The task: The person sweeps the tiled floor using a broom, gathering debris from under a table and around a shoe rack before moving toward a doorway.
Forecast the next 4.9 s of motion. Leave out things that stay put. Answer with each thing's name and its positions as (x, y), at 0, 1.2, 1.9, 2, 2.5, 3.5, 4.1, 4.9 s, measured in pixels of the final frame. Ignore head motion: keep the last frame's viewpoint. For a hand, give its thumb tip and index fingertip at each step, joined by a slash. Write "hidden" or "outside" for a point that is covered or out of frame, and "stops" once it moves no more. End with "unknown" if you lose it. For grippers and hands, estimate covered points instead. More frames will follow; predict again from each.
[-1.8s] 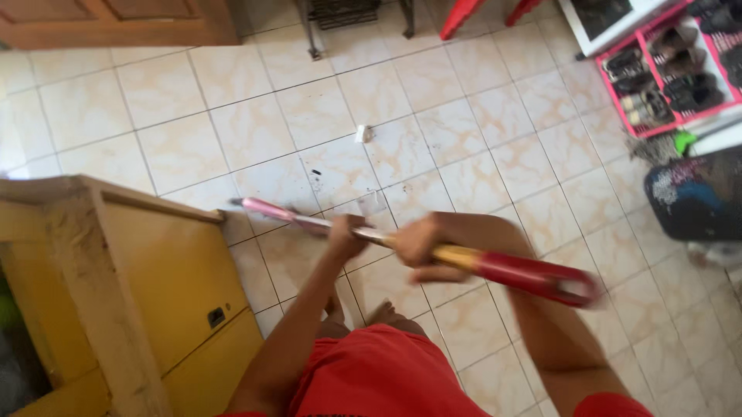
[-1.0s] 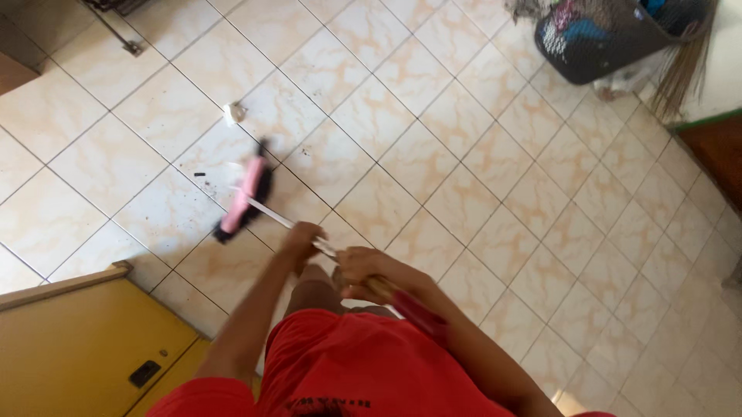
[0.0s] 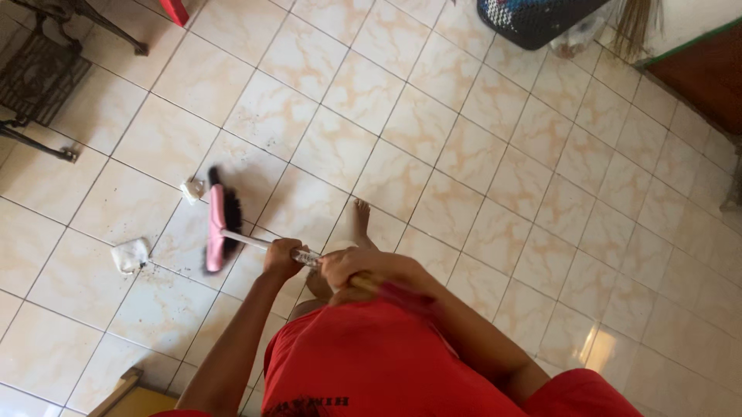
pink broom with red grip: (301, 256) (388, 123) (352, 104) (336, 119) outside (272, 28) (212, 40) (231, 66)
left hand: (311, 249)/(308, 248) (385, 145)/(377, 150) (344, 133)/(338, 133) (327, 137)/(319, 145) outside (278, 72)/(272, 81) (216, 37)/(209, 54) (248, 85)/(238, 89)
right hand: (344, 294)/(349, 285) (472, 81)/(467, 84) (426, 71)/(431, 67) (415, 70)/(421, 68) outside outside (270, 62)/(267, 26) outside

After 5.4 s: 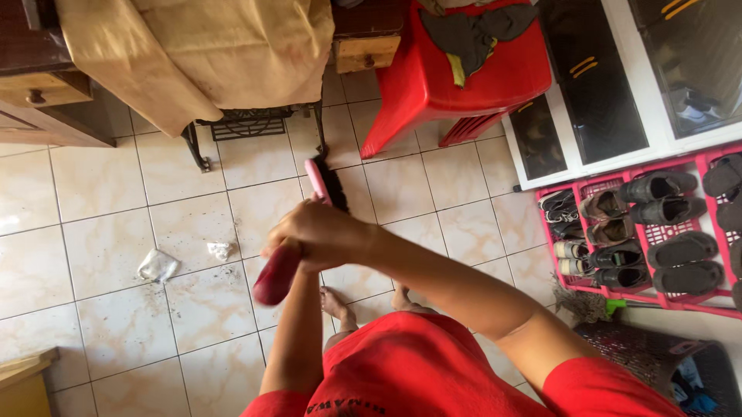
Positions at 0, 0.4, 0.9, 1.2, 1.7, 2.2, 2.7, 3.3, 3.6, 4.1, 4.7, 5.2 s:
pink broom with red grip: (308, 220) (258, 226) (283, 240) (366, 240) (359, 262) (334, 277) (333, 412) (241, 411) outside (95, 396) outside outside
flat white crumpled wrapper: (158, 266) (158, 266) (158, 266) (158, 266) (158, 266) (158, 266) (158, 266) (158, 266) (158, 266) (109, 276) (70, 240) (70, 240)
small white paper wad: (220, 250) (220, 250) (220, 250) (220, 250) (220, 250) (186, 258) (153, 238) stops
left hand: (318, 196)/(311, 204) (264, 198)/(259, 218) (298, 218)/(289, 234) (375, 232)/(365, 232) (368, 259)/(363, 247) (338, 266)/(326, 267) (323, 373)/(320, 376) (253, 336)/(255, 361) outside (157, 326)/(155, 336) (126, 395)/(116, 406) (83, 288)/(76, 294)
right hand: (281, 267)/(274, 262) (244, 297)/(259, 285) (301, 284)/(308, 270) (416, 271)/(425, 265) (375, 294)/(373, 293) (390, 309)/(394, 312) outside outside outside outside outside outside

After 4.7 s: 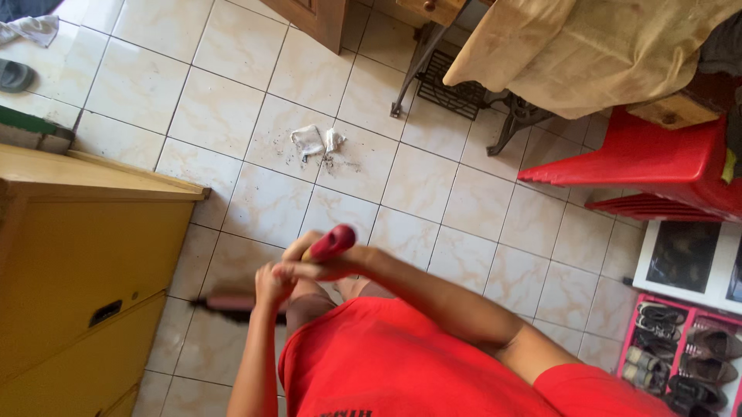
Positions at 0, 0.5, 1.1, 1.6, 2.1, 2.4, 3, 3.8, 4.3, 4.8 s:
pink broom with red grip: (296, 269) (302, 166) (158, 122) (236, 155) (248, 168) (262, 133) (96, 95) (161, 35) (232, 82) (235, 92)
left hand: (300, 268)/(287, 272) (329, 169)/(319, 171) (176, 139)/(170, 133) (268, 173)/(262, 169) (289, 188)/(280, 187) (305, 157)/(298, 153) (134, 127)/(129, 122) (202, 80)/(197, 79) (259, 119)/(265, 115) (259, 131)/(250, 126)
right hand: (282, 270)/(296, 277) (275, 191)/(309, 181) (175, 133)/(182, 136) (183, 155)/(203, 165) (194, 145)/(238, 157) (172, 111)/(214, 113) (63, 86)/(91, 93) outside (176, 46)/(191, 57) (198, 68)/(219, 71)

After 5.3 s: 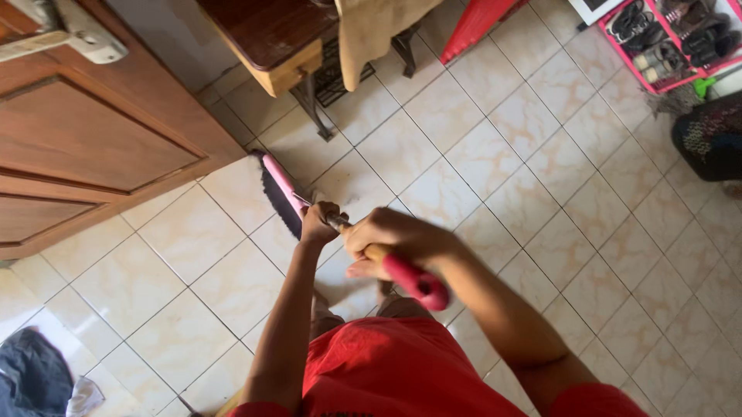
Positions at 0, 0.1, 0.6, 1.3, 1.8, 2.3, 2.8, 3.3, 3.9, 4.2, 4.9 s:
pink broom with red grip: (339, 224) (350, 227) (374, 263) (335, 257) (497, 265) (505, 247) (462, 231) (501, 248) (364, 217) (319, 204) (311, 200)
small white paper wad: (303, 206) (303, 206) (303, 206) (303, 206) (303, 206) (303, 206) (346, 160) (313, 189) stops
brown wooden panel door: (81, 145) (81, 145) (81, 145) (81, 145) (81, 145) (81, 145) (81, 145) (81, 145) (81, 145) (81, 145) outside
left hand: (344, 220)/(333, 222) (355, 220)/(342, 229) (368, 255)/(365, 253) (331, 258)/(324, 249) (471, 274)/(454, 268) (486, 241)/(481, 244) (442, 224)/(430, 228) (472, 255)/(463, 234) (196, 161)/(130, 151) (76, 81)/outside (111, 103)/(44, 82)
right hand: (353, 278)/(378, 262) (398, 281)/(417, 264) (427, 311)/(449, 286) (381, 290)/(401, 279) (619, 304)/(627, 300) (529, 274)/(557, 277) (507, 280)/(522, 271) (601, 266)/(593, 277) (326, 206)/(341, 217) (282, 202)/(298, 213) (276, 194)/(291, 203)

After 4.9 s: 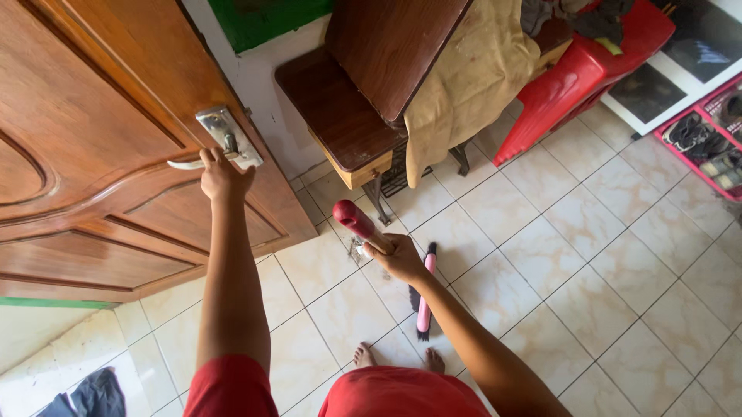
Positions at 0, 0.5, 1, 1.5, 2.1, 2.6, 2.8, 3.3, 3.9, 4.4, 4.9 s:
pink broom with red grip: (394, 255) (419, 267) (449, 273) (462, 278) (613, 276) (592, 299) (582, 310) (544, 327) (681, 401) (485, 298) (529, 298)
brown wooden panel door: (122, 162) (160, 238) (230, 336) (263, 375) (383, 336) stops
left hand: (253, 169)/(216, 154) (271, 251)/(222, 253) (279, 309)/(215, 350) (283, 353)/(239, 393) (602, 282)/(582, 282) (574, 304)/(559, 299) (572, 316)/(559, 311) (516, 332)/(509, 326) (632, 398)/(616, 391) (470, 297)/(455, 292) (495, 298)/(485, 294)
right hand: (366, 247)/(376, 256) (390, 265)/(401, 270) (421, 279)/(442, 280) (438, 285)/(456, 284) (669, 265)/(677, 283) (650, 305)/(667, 316) (625, 318)/(642, 330) (594, 364)/(600, 363) outside (524, 331)/(531, 327) (602, 330)/(599, 327)

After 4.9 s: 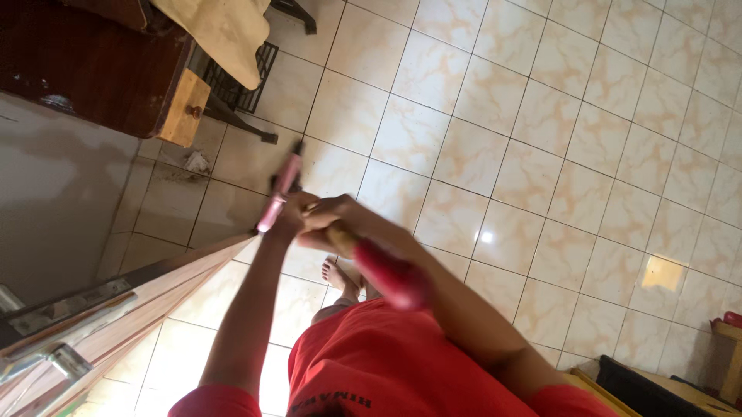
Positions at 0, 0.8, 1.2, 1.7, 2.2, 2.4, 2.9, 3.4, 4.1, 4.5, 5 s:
pink broom with red grip: (307, 213) (323, 213) (402, 223) (345, 253) (354, 294) (329, 333) (288, 317) (330, 371) (302, 383) (267, 396) (236, 410)
left hand: (319, 213)/(309, 217) (336, 204)/(325, 212) (406, 221)/(395, 223) (351, 233)/(341, 241) (365, 264)/(355, 270) (343, 290)/(336, 300) (309, 267)/(301, 269) (345, 321)/(323, 304) (297, 341)/(176, 373) (241, 382)/outside (210, 402)/outside
right hand: (316, 238)/(317, 233) (334, 246)/(360, 247) (431, 264)/(445, 259) (384, 305)/(389, 290) (397, 335)/(407, 313) outside/(343, 375) outside/(335, 400) (347, 416)/(354, 374) (344, 325)/(283, 288) (315, 301)/(257, 250) (308, 281)/(251, 225)

